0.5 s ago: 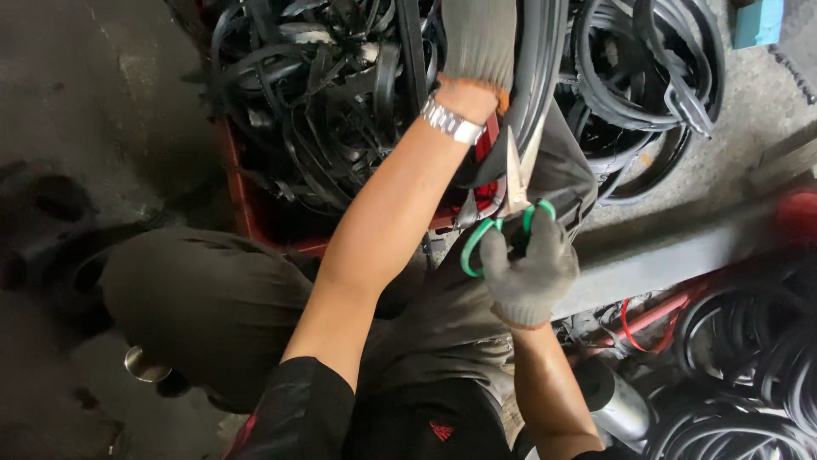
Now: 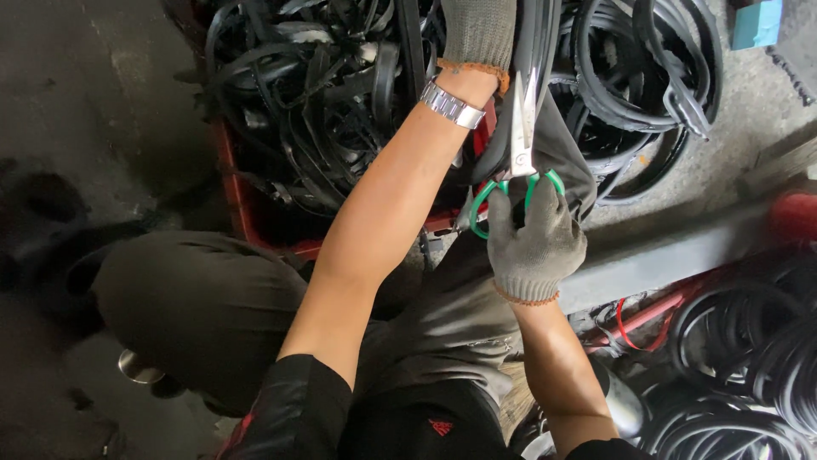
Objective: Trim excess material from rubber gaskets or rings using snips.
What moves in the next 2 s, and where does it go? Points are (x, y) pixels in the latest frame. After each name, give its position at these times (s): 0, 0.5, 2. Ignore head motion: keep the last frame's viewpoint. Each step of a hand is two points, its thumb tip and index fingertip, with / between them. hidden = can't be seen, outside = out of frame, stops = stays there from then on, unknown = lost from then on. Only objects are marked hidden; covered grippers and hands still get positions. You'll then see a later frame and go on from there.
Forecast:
green-handled scissors: (522, 161) (521, 178) (510, 145)
black rubber gasket: (534, 51) (528, 57) (511, 44)
left hand: (491, 5)/outside (398, 100)/(401, 83) (319, 122)/(326, 114)
right hand: (491, 188)/(536, 178) (502, 207)/(540, 186) (491, 171)/(516, 153)

